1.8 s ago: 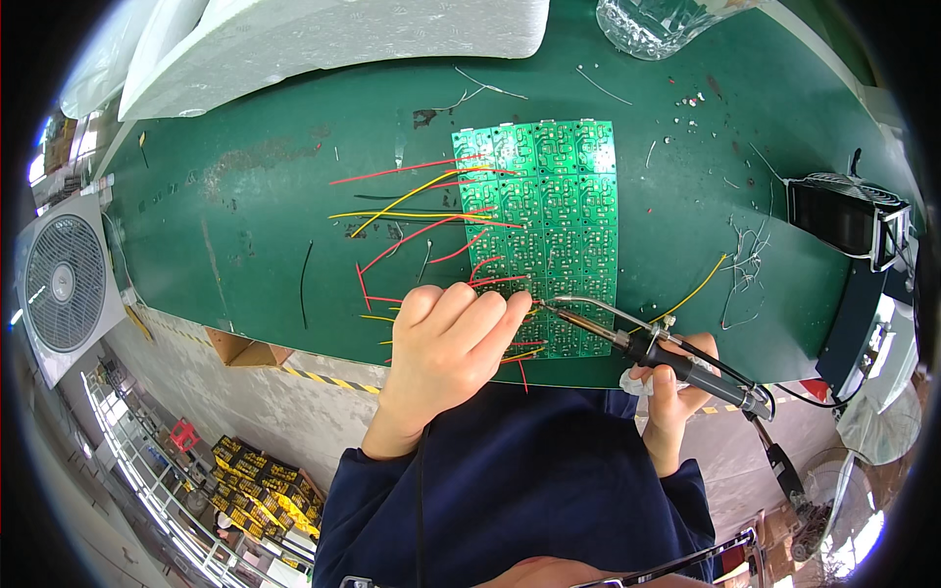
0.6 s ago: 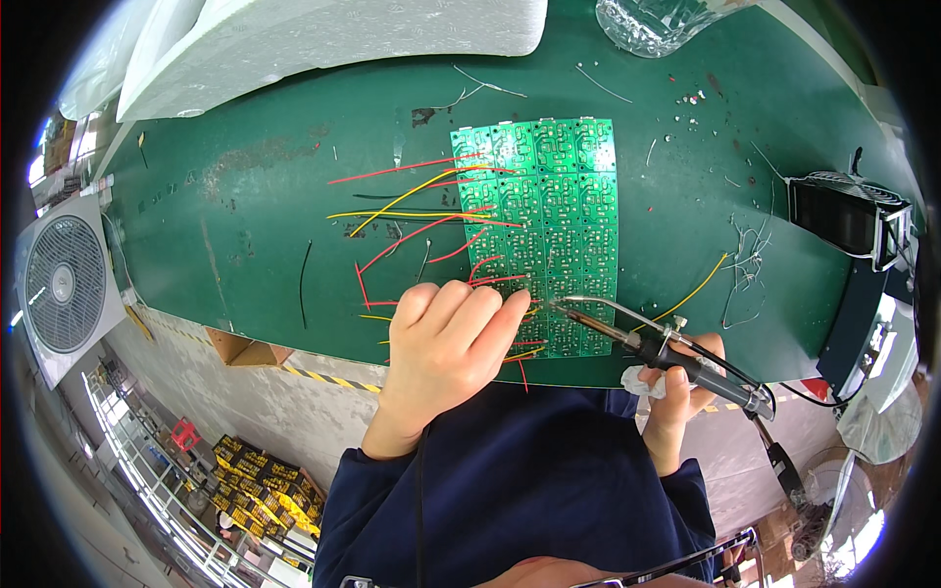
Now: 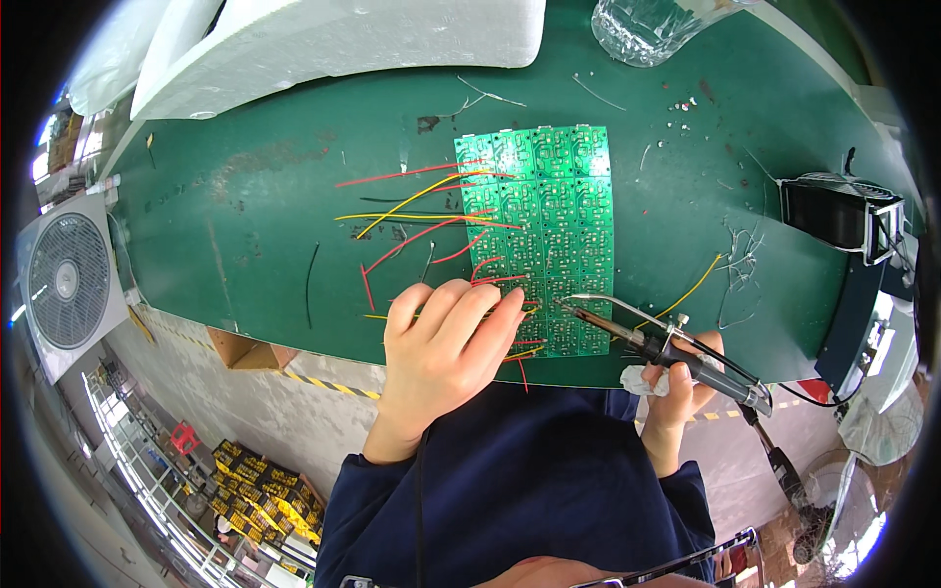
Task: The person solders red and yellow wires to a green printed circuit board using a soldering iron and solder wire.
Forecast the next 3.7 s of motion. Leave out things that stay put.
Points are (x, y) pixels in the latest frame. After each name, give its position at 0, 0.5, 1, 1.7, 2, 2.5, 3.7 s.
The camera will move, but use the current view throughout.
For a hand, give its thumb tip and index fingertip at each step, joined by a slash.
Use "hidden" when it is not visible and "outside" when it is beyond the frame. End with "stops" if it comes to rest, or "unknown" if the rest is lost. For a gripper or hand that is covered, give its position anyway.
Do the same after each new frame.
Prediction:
left hand: (505, 314)/(514, 300) (492, 310)/(503, 301) (497, 305)/(502, 299) (428, 305)/(431, 299) (447, 305)/(449, 299) (452, 304)/(453, 298) (474, 321)/(486, 285)

